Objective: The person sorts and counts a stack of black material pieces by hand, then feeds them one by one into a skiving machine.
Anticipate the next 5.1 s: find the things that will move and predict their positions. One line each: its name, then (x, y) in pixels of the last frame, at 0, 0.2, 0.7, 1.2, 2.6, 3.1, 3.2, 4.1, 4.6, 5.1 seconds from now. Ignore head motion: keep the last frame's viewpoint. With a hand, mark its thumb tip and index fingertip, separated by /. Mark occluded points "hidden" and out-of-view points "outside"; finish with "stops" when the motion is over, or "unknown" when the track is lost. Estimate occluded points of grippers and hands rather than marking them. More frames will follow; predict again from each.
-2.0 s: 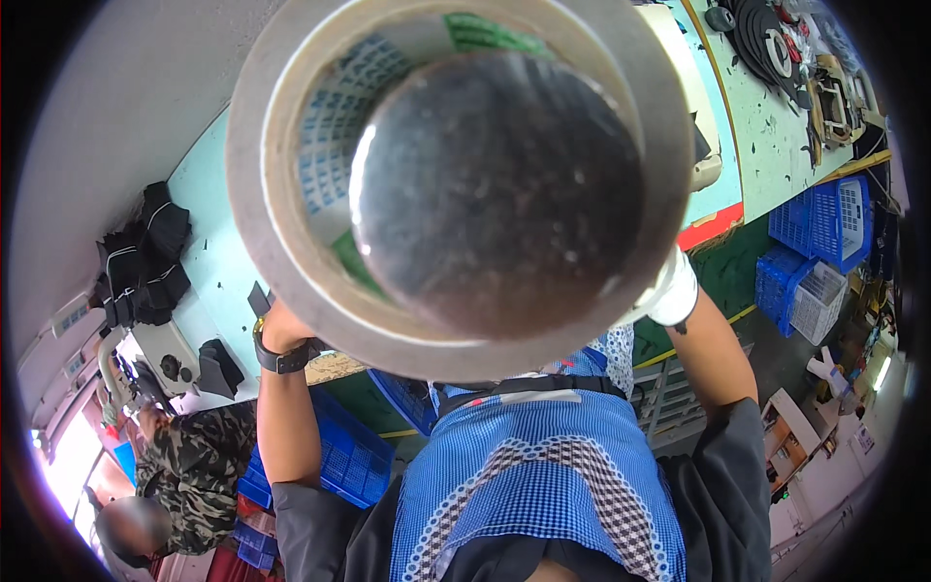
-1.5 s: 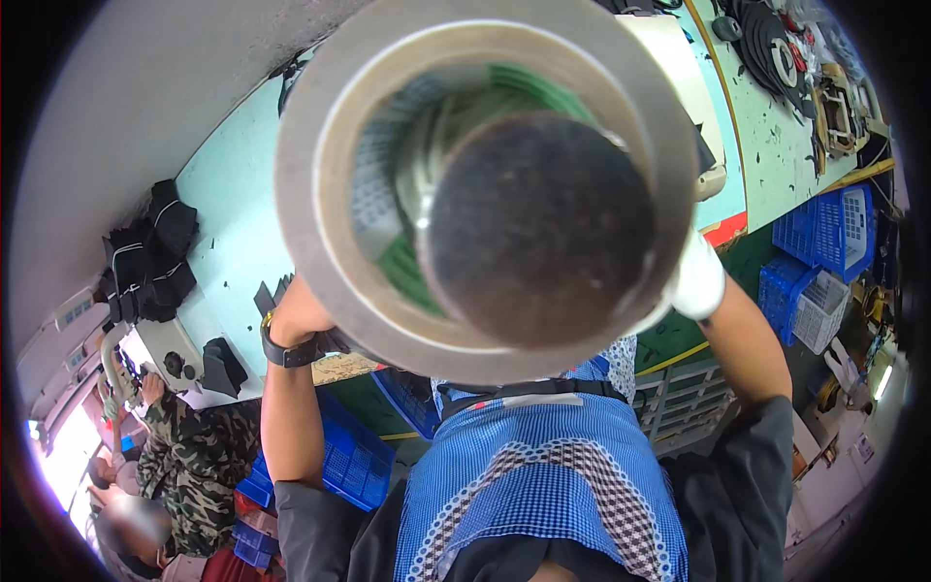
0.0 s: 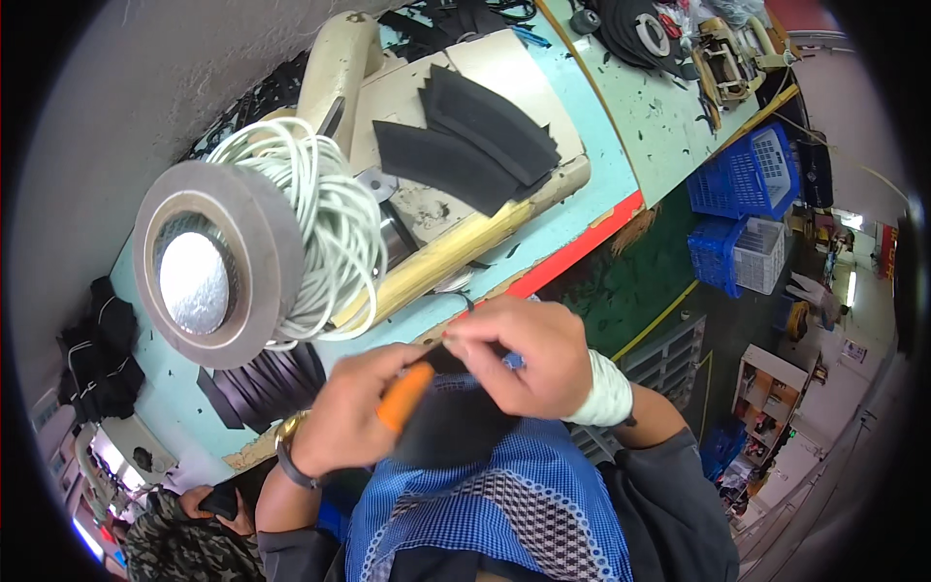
pile of matte black pieces: (473, 138) (473, 138) (473, 138) (473, 138) (473, 138) (473, 138) (473, 138) (473, 138) (476, 116) (490, 122)
handful of curved black pieces: (448, 415) (389, 386) (413, 401) (348, 391) (378, 383) hidden hidden hidden (440, 436) (430, 399)
left hand: (425, 383)/(427, 355) (365, 341)/(370, 339) (381, 346)/(385, 341) (295, 344)/(292, 329) (341, 368)/(340, 348) (295, 353)/(291, 327) (292, 351)/(289, 326) (275, 339)/(276, 333) (401, 428)/(403, 423) (409, 374)/(411, 349)
right hand: (462, 342)/(460, 327) (408, 316)/(409, 329) (507, 296)/(495, 277) (575, 164)/(551, 149) (395, 372)/(388, 332) (484, 163)/(483, 82) (484, 160)/(479, 84) (435, 263)/(425, 256) (493, 172)/(511, 156) (449, 362)/(442, 349)

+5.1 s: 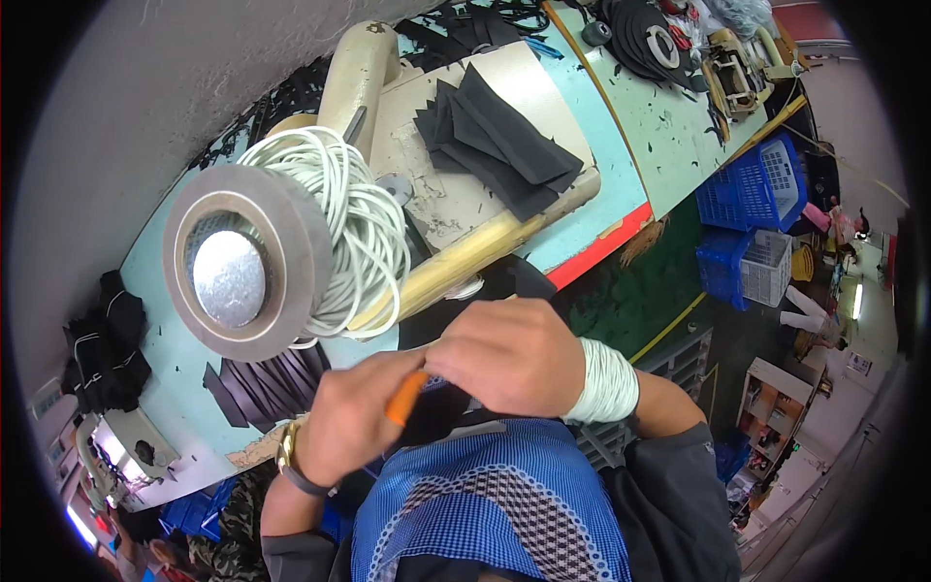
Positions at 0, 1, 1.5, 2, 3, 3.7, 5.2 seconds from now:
handful of curved black pieces: (436, 404) (315, 392) (343, 391) hidden hidden hidden hidden
left hand: (415, 380)/(418, 355) (344, 306)/(349, 288) (295, 332)/(301, 325) (312, 320)/(313, 297) (296, 339)/(298, 330) (303, 343)/(301, 341) (492, 350)/(489, 312)
right hand: (456, 368)/(449, 355) (441, 261)/(444, 253) (513, 268)/(502, 241) (483, 272)/(480, 258) (420, 268)/(409, 222) (477, 310)/(472, 305) (577, 215)/(560, 192)

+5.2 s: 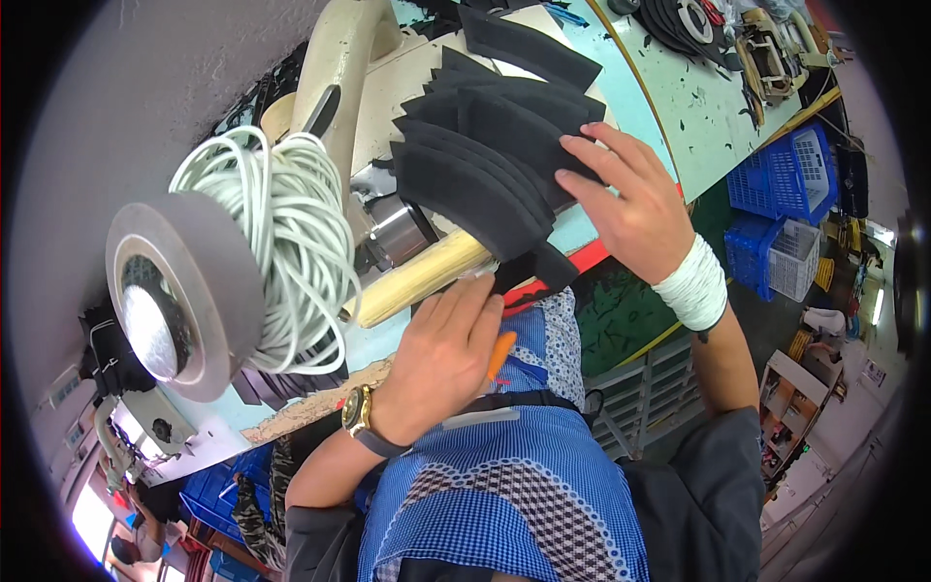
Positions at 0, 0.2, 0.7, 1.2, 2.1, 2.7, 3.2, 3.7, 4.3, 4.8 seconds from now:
pile of matte black pieces: (495, 145) (495, 145) (495, 145) (495, 145) (479, 255) (540, 362) (567, 360) (587, 326) (661, 226) (601, 141)
left hand: (500, 340)/(496, 301) (489, 367)/(485, 329) (352, 305)/(349, 301) (396, 368)/(403, 365) (497, 266)/(512, 256) (531, 356)/(534, 333) (528, 329)/(544, 313) (543, 314)/(558, 293) (587, 312)/(585, 298) (444, 346)/(414, 337)
right hand: (596, 198)/(577, 172) (623, 244)/(611, 212) (395, 296)/(398, 315) (502, 313)/(474, 293) (519, 271)/(529, 233) (544, 355)/(540, 342) (567, 371)/(558, 364) (559, 354)/(576, 313) (645, 239)/(643, 222) (595, 147)/(614, 134)

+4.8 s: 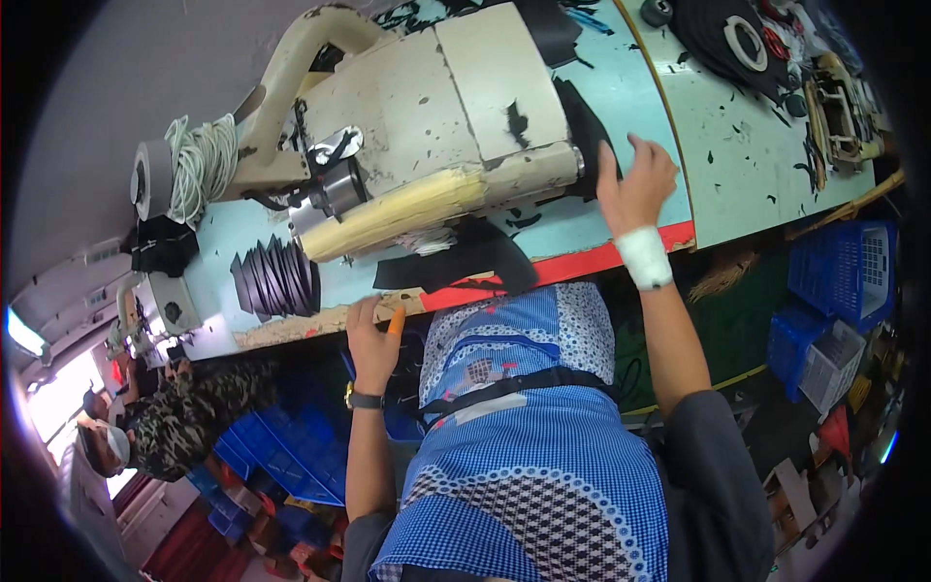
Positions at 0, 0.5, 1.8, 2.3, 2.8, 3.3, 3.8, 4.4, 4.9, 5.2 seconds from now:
small bunch of black pieces: (454, 262) (465, 270) (530, 281) (505, 311) (537, 269) (557, 266) (567, 288) (485, 340) (393, 359) (386, 324)
single curved black piece: hidden hidden (631, 416) (565, 368) (587, 399) (608, 429) (627, 458) hidden hidden hidden
left hand: (404, 312)/(381, 295) (422, 289)/(403, 274) (527, 360)/(541, 334) (501, 381)/(509, 351) (532, 355)/(552, 314) (609, 355)/(626, 326) (622, 382)/(640, 363) (497, 406)/(506, 379) (373, 383)/(395, 342) (322, 325)/(332, 306)
right hand: (593, 157)/(621, 149) (518, 268)/(535, 268) (621, 420)/(636, 407) (572, 370)/(562, 346) (588, 396)/(594, 376) (608, 421)/(595, 399) (640, 468)/(653, 438) (518, 390)/(542, 328) (382, 361)/(378, 324) (352, 303)/(353, 289)

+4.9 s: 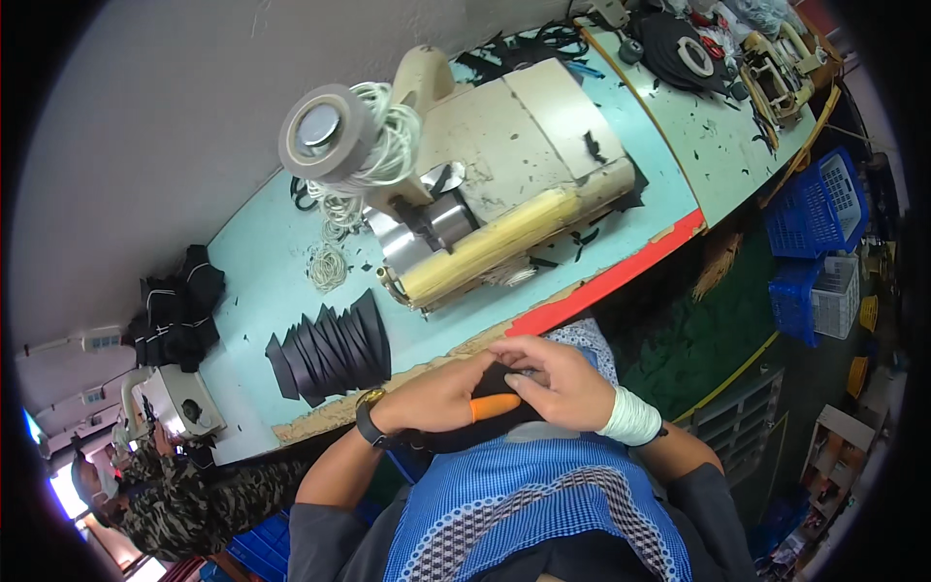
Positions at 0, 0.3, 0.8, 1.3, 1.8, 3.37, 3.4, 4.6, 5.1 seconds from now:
small bunch of black pieces: (480, 407) (449, 352) (386, 318) hidden hidden (506, 146) (503, 144) (577, 147) hidden
left hand: (513, 407)/(515, 365) (436, 367)/(436, 349) (385, 291)/(393, 290) (352, 287)/(357, 263) (368, 285)/(373, 267) (455, 362)/(457, 370) (457, 360)/(460, 368) (585, 324)/(571, 298) (376, 400)/(340, 401)
right hand: (515, 383)/(499, 348) (475, 330)/(470, 319) (497, 217)/(475, 202) (538, 138)/(532, 126) (544, 159)/(540, 153) (510, 165)/(530, 119) (509, 168)/(529, 126) (591, 148)/(604, 146) (562, 344)/(545, 339)

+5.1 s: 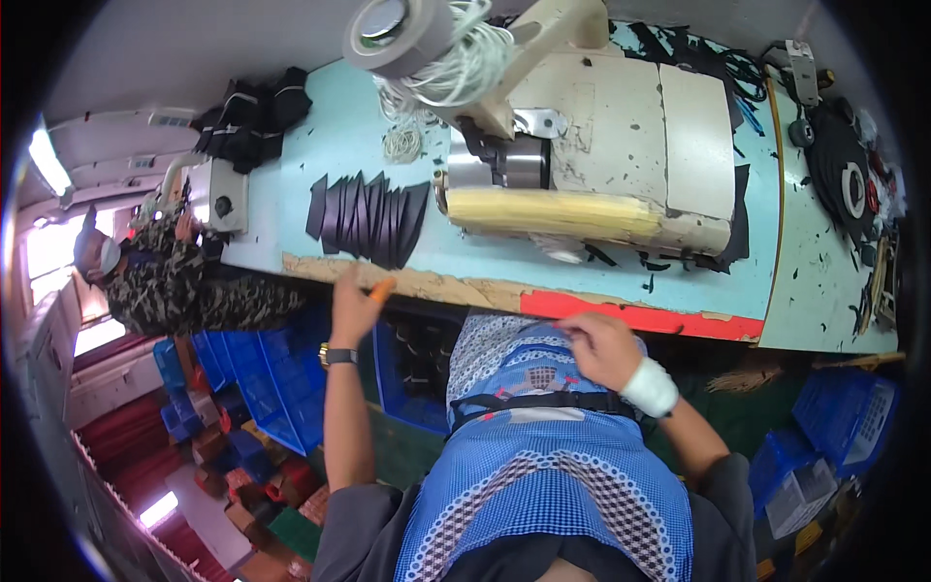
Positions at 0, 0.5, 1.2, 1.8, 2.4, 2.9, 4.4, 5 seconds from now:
stack of glossy black pieces: (367, 218) (388, 203) (363, 231) (378, 220) (447, 373) (510, 391) (440, 211) (443, 208)
left hand: (389, 279)/(358, 262) (354, 204)/(375, 203) (384, 189)/(409, 198) (354, 178)/(398, 190) (423, 332)/(446, 215) (521, 304)/(580, 293) (465, 183)/(456, 190) (443, 162)/(444, 165)
right hand: (574, 341)/(564, 325) (362, 212)/(390, 211) (364, 223)/(376, 209) (350, 226)/(417, 203) (459, 347)/(420, 327) (533, 385)/(498, 342) (428, 258)/(423, 258) (439, 235)/(421, 247)

